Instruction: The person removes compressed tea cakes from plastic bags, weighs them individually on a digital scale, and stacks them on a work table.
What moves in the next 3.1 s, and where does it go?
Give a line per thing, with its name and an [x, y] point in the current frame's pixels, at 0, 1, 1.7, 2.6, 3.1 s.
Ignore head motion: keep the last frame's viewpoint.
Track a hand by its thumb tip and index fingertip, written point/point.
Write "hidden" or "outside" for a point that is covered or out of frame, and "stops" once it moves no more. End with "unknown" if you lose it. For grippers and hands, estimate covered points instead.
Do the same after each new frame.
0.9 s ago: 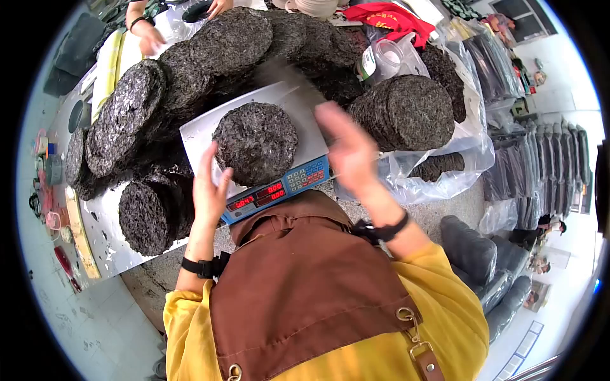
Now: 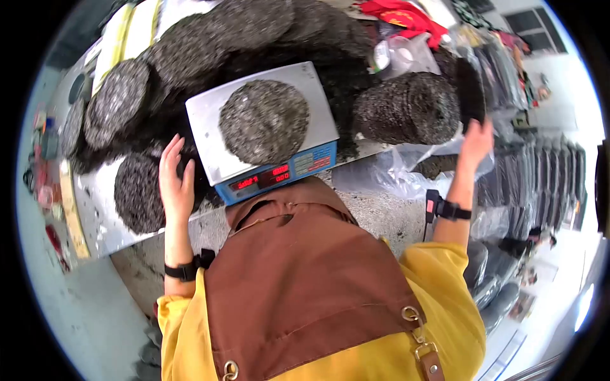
round dark pressed cake: [469, 93] [430, 106] stops
left hand: [190, 160]/[183, 137] [164, 145]/[148, 121] [268, 164]/[284, 123] [247, 151]/[254, 109] [188, 134]/[174, 114]
right hand: [468, 116]/[472, 106] [388, 133]/[395, 105] [334, 123]/[348, 104] [293, 124]/[308, 84] [363, 85]/[368, 69]

